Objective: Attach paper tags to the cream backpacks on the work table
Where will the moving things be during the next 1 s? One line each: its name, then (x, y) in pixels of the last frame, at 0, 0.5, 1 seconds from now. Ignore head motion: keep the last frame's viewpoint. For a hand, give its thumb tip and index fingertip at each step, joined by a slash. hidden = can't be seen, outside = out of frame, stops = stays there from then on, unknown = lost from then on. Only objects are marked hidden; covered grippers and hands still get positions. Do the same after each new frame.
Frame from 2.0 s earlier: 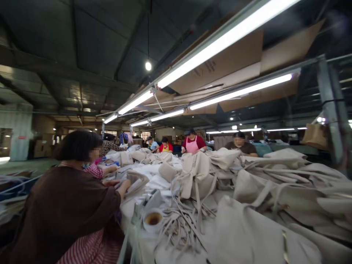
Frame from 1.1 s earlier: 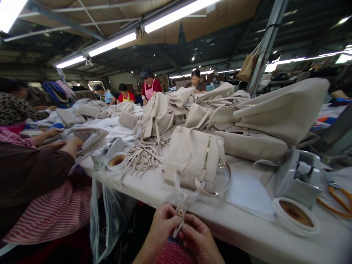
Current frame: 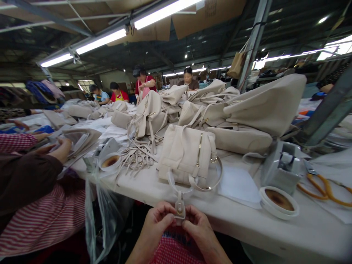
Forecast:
left hand: (175, 218)/(175, 216) (178, 226)/(184, 218) (178, 207)/(182, 214)
right hand: (179, 223)/(178, 217) (173, 221)/(177, 216) (178, 222)/(181, 226)

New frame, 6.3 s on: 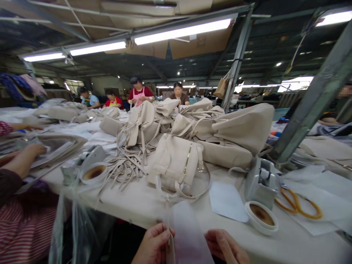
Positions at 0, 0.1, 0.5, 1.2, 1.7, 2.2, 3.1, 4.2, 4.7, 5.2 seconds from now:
translucent white paper sheet: (188, 235) (188, 235) (175, 238) (168, 234) (164, 236) (169, 230) (175, 234) (190, 225) (178, 228) (164, 233)
left hand: (172, 231)/(171, 235) (171, 231)/(170, 236) (164, 232)/(162, 239) (166, 238)/(159, 241) (150, 226)/(156, 234) (171, 218)/(172, 223) (180, 229)/(181, 231) (185, 214)/(181, 213) (168, 202)/(173, 207) (168, 210)/(166, 218)

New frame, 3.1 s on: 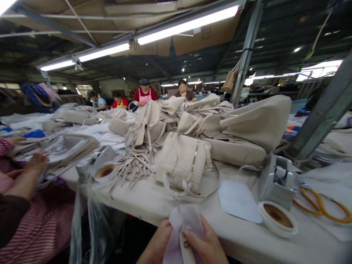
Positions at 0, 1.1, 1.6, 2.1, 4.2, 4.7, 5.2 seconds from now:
translucent white paper sheet: (183, 231) (198, 223) (187, 226) (172, 230) hidden hidden (175, 223)
left hand: (188, 227)/(189, 228) (193, 212)/(189, 211) (176, 199)/(181, 205) (176, 208)/(174, 215) unknown

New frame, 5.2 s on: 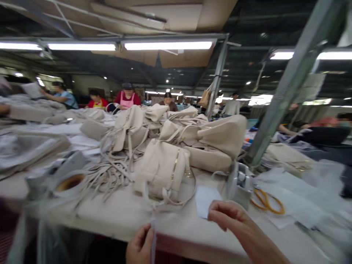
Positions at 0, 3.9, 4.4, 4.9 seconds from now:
cream backpack with gold zipper: (162, 170) (109, 106) hidden hidden
left hand: (155, 229)/(154, 228) (140, 169)/(143, 165) (132, 174)/(138, 167) (132, 170)/(138, 168)
right hand: (208, 216)/(213, 227) (207, 148)/(204, 149) unknown

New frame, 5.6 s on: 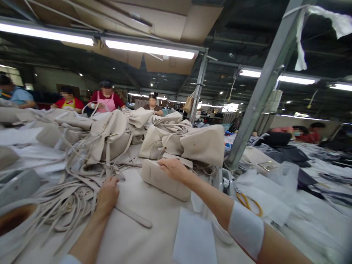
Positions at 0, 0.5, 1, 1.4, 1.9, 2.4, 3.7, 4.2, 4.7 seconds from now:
cream backpack with gold clasp: (167, 180) (168, 176) (168, 176) (168, 176) (168, 176) (168, 176) (168, 169) (158, 163) (152, 169)
stack of white paper sheets: (195, 238) (190, 238) (191, 227) (209, 222) (209, 222) (191, 225) hidden hidden hidden
left hand: (114, 183)/(119, 181) (125, 189)/(132, 188) (125, 189)/(132, 189) (124, 187)/(130, 186) (124, 187)/(129, 188) (124, 188)/(129, 189) unknown
right hand: (163, 166)/(161, 166) (188, 250)/(183, 234) (187, 242)/(181, 226) (211, 187)/(206, 182) (237, 212)/(231, 200) (185, 243)/(189, 245) (180, 145)/(177, 148) (156, 157)/(152, 161) (158, 185)/(152, 183)

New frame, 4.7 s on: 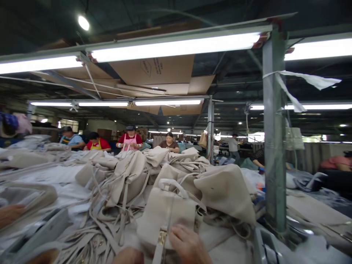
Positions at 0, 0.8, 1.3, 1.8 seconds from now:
cream backpack with gold clasp: (167, 219) (178, 230) (176, 236) (172, 233)
right hand: (173, 243)/(167, 240) outside outside unknown

